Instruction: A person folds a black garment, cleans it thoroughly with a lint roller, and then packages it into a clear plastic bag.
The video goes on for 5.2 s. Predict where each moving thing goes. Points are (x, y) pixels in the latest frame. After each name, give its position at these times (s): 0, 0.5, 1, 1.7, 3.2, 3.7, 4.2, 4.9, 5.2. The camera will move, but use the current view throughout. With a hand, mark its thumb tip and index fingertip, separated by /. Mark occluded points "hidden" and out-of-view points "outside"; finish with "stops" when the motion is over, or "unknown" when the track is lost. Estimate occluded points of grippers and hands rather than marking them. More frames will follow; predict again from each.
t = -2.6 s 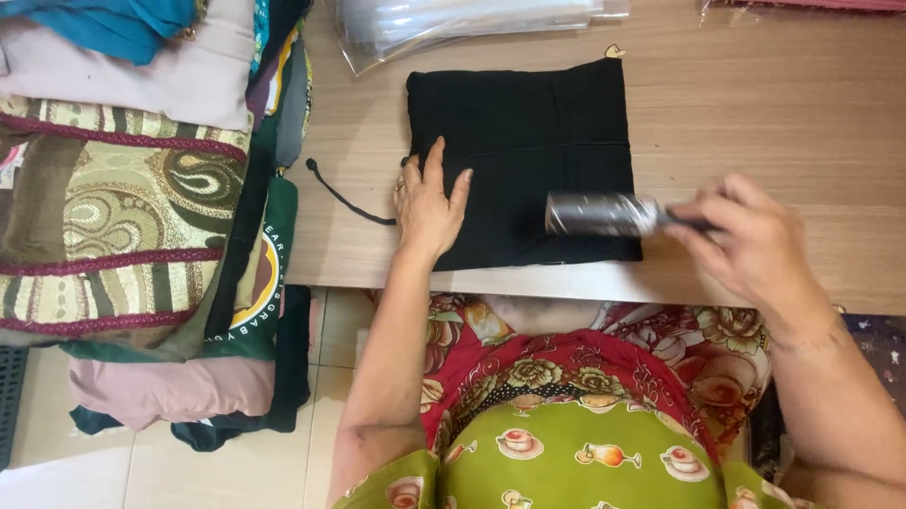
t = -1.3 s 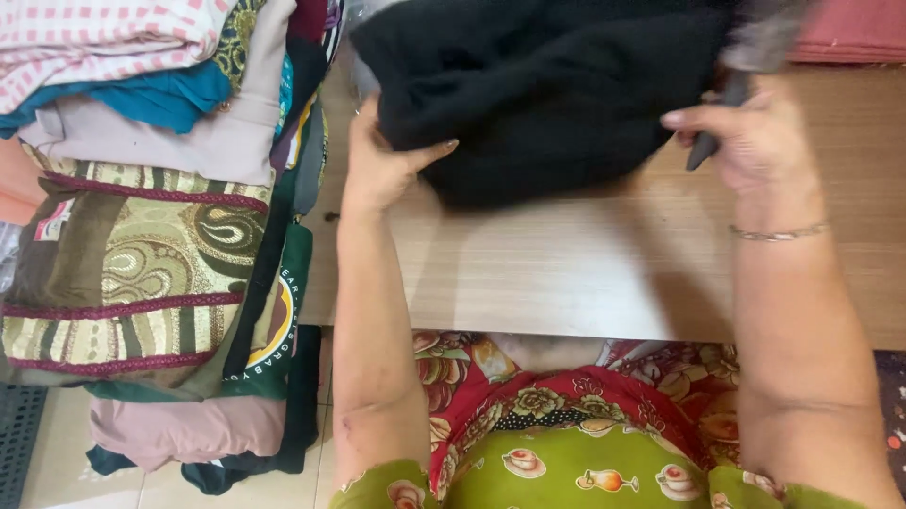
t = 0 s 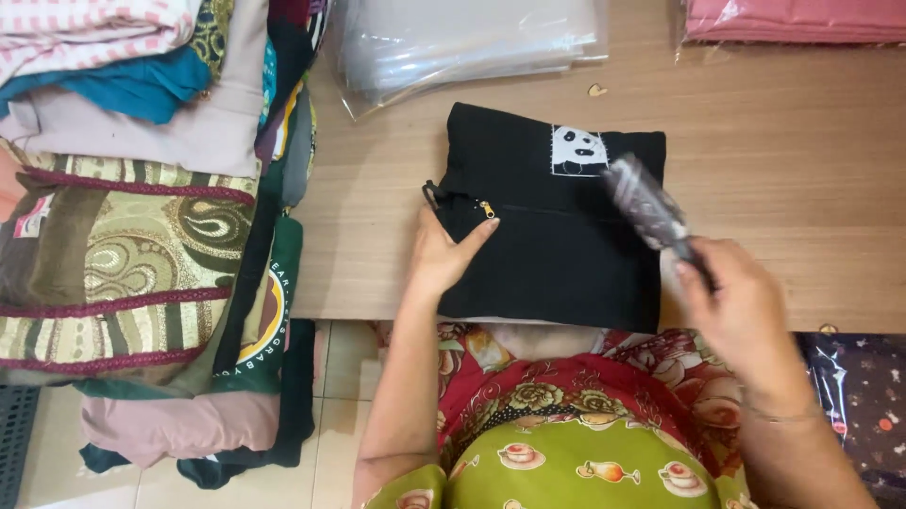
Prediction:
black zip hoodie with panda patch: (552, 219) (554, 222) (552, 216) (550, 213) (549, 216) (542, 218) (527, 219) (551, 221) (551, 215)
lint roller with grey handle: (662, 226) (733, 162) (641, 141) (687, 132) (673, 122) stops
left hand: (490, 223)/(450, 203) (487, 221)/(456, 195) (456, 175)/(453, 189) (444, 177)/(436, 170) (425, 167)/(418, 174) (436, 169)/(419, 151) (460, 152)/(447, 104) (526, 214)/(529, 182) (519, 192)/(538, 127)
right hand: (672, 272)/(675, 248) (742, 186)/(748, 171) (659, 168)/(660, 160) (698, 161)/(703, 152) (458, 137)/(477, 108) (494, 117)/(500, 110) (543, 144)/(550, 141) (508, 113)/(498, 121) (496, 149)/(485, 166)

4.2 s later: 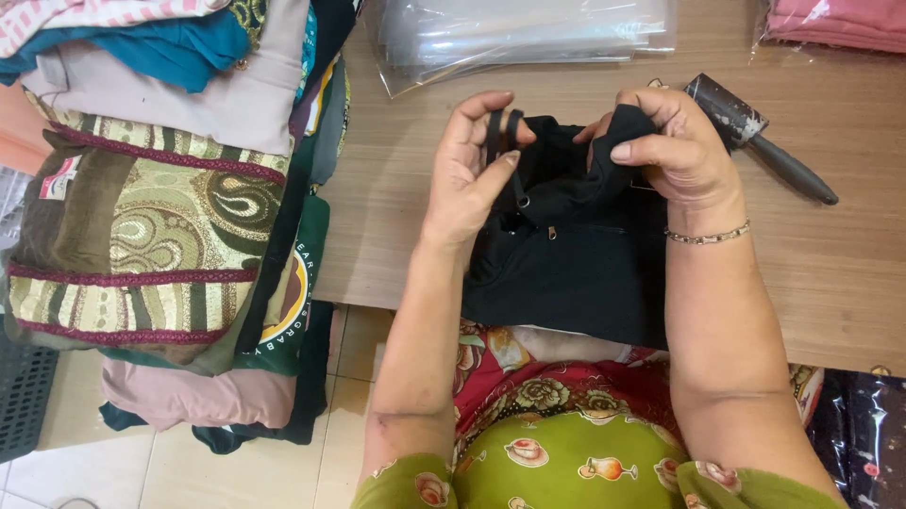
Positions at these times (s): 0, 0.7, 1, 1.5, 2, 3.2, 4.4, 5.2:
black zip hoodie with panda patch: (580, 233) (604, 236) (604, 229) (598, 224) (604, 226) (597, 237) stops
left hand: (515, 153)/(508, 100) (578, 226)/(585, 191) (575, 202)/(606, 134) (514, 167)/(515, 151) (531, 171)/(534, 149) (502, 169)/(493, 174) (515, 215)/(501, 228) (493, 181)/(493, 190)
right hand: (609, 153)/(617, 151) (571, 114)/(557, 120) (551, 151)/(535, 166) (609, 87)/(605, 119) (631, 182)/(644, 175) (597, 168)/(615, 166) (585, 116)/(603, 141) (512, 108)/(527, 107)

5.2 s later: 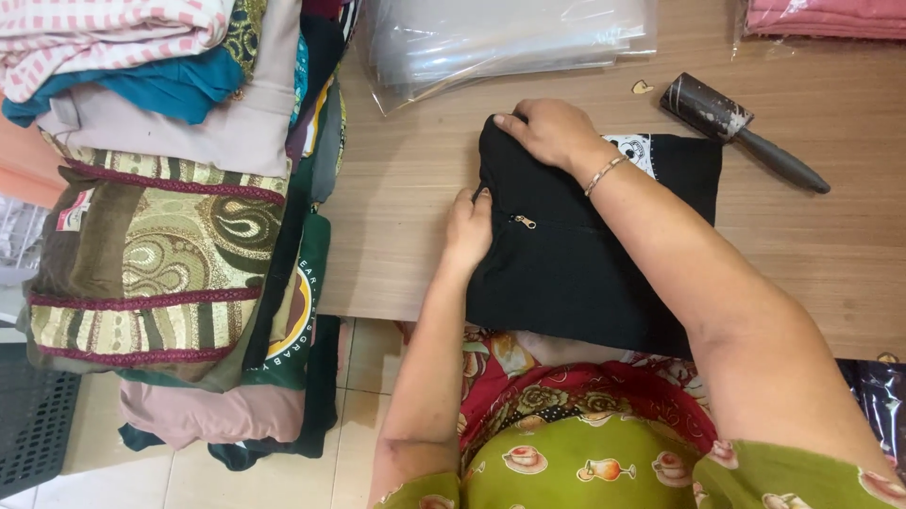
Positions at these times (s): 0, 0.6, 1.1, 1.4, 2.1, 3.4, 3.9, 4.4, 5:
black zip hoodie with panda patch: (592, 236) (591, 235) (593, 237) (595, 233) (601, 240) (602, 236) (595, 234) (591, 233) (489, 203)
left hand: (486, 189)/(488, 198) (497, 188)/(505, 200) (499, 203)/(487, 225) (493, 202)/(482, 213) (534, 143)/(519, 125) (505, 202)/(491, 200) (543, 214)/(521, 211) (585, 245)/(550, 186) (546, 188)/(482, 151)
right hand: (499, 117)/(515, 116) (580, 186)/(595, 162) (576, 184)/(591, 165) (576, 187)/(591, 165) (574, 190)/(591, 165) (693, 208)/(725, 190) (694, 207)/(724, 191) (687, 212)/(719, 195) (740, 182)/(783, 140)

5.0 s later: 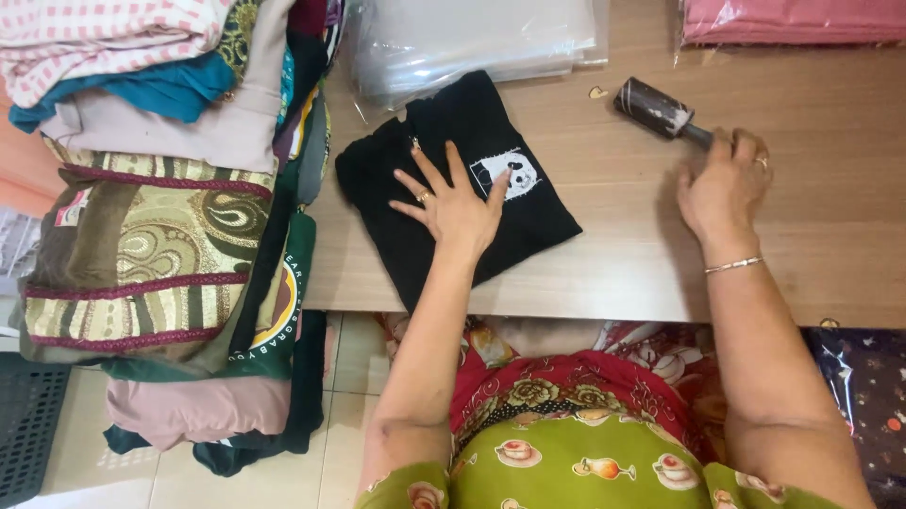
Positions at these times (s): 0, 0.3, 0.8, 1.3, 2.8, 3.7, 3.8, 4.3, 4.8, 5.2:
black zip hoodie with panda patch: (456, 191) (469, 202) (514, 239) (513, 239) (538, 200) (546, 201) (544, 201) (547, 203) (538, 203) (539, 202)
lint roller with grey handle: (687, 126) (694, 135) (597, 238) (639, 213) (694, 172) (656, 88) (637, 90) (624, 94) (539, 128) (525, 135)
left hand: (506, 175)/(448, 145) (525, 227)/(489, 174) (544, 286)/(487, 181) (529, 242)/(460, 192) (571, 260)/(532, 191) (575, 270)/(539, 195) (574, 271)/(538, 194) (573, 274)/(525, 195) stops
right hand: (682, 169)/(714, 130) (705, 171)/(719, 162) (619, 257)/(623, 246) (661, 235)/(665, 227) (660, 220)/(682, 220) (665, 97)/(673, 104) (652, 108)/(656, 109) (634, 120)/(642, 113) (553, 141)/(559, 136) (534, 148)/(540, 143)

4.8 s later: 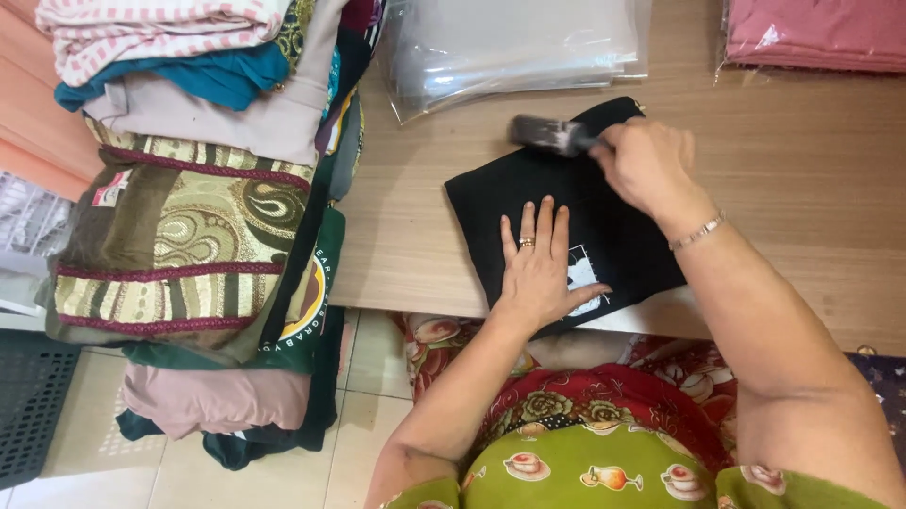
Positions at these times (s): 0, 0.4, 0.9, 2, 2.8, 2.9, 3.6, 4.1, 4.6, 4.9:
black zip hoodie with panda patch: (578, 215) (579, 214) (601, 210) (596, 208) (599, 207) (602, 208) (594, 204) (595, 213) stops
lint roller with grey handle: (583, 140) (567, 147) (682, 141) (730, 222) (785, 164) (768, 152) (763, 133) stops
left hand: (608, 291)/(565, 208) (605, 291)/(564, 210) (570, 201)/(552, 177) (542, 177)/(528, 157) (609, 196)/(577, 161) (621, 196)/(587, 158) (618, 185)/(588, 162) (635, 201)/(594, 160) (625, 207)/(593, 166) (618, 197)/(589, 162)
right hand: (597, 154)/(601, 150) (575, 160)/(581, 155) (707, 173)/(709, 161) (739, 266)/(743, 255) (797, 206)/(801, 186) (784, 184)/(784, 166) (681, 193)/(703, 198) (679, 226)/(710, 195) (611, 177)/(641, 145) (613, 178)/(641, 150)

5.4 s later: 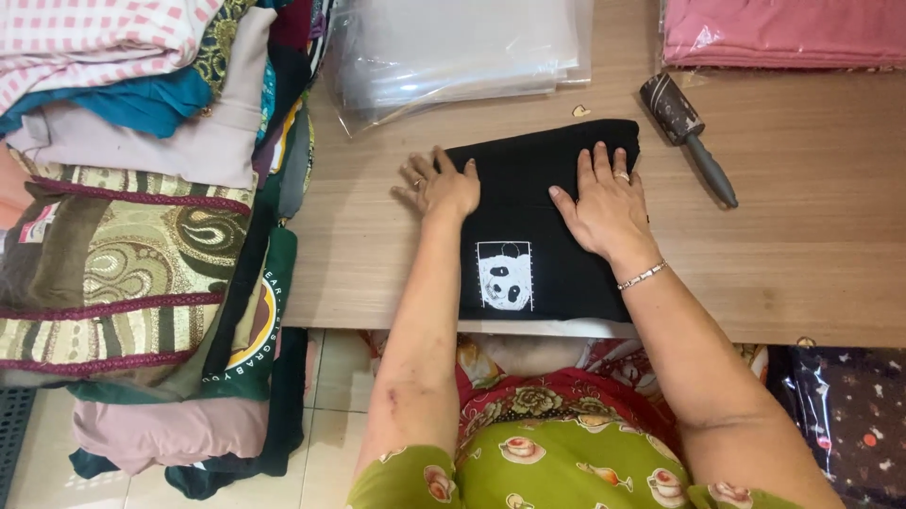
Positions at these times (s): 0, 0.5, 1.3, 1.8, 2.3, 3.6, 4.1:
left hand: (475, 159)/(438, 148) (514, 220)/(491, 183) (458, 217)/(440, 211) (451, 313)/(441, 255) (436, 289)/(432, 273) (442, 278)/(452, 267) (441, 272)/(455, 258)
right hand: (555, 189)/(586, 156) (554, 191)/(586, 155) (556, 189)/(588, 154) (557, 187)/(590, 153) (570, 178)/(601, 143) stops

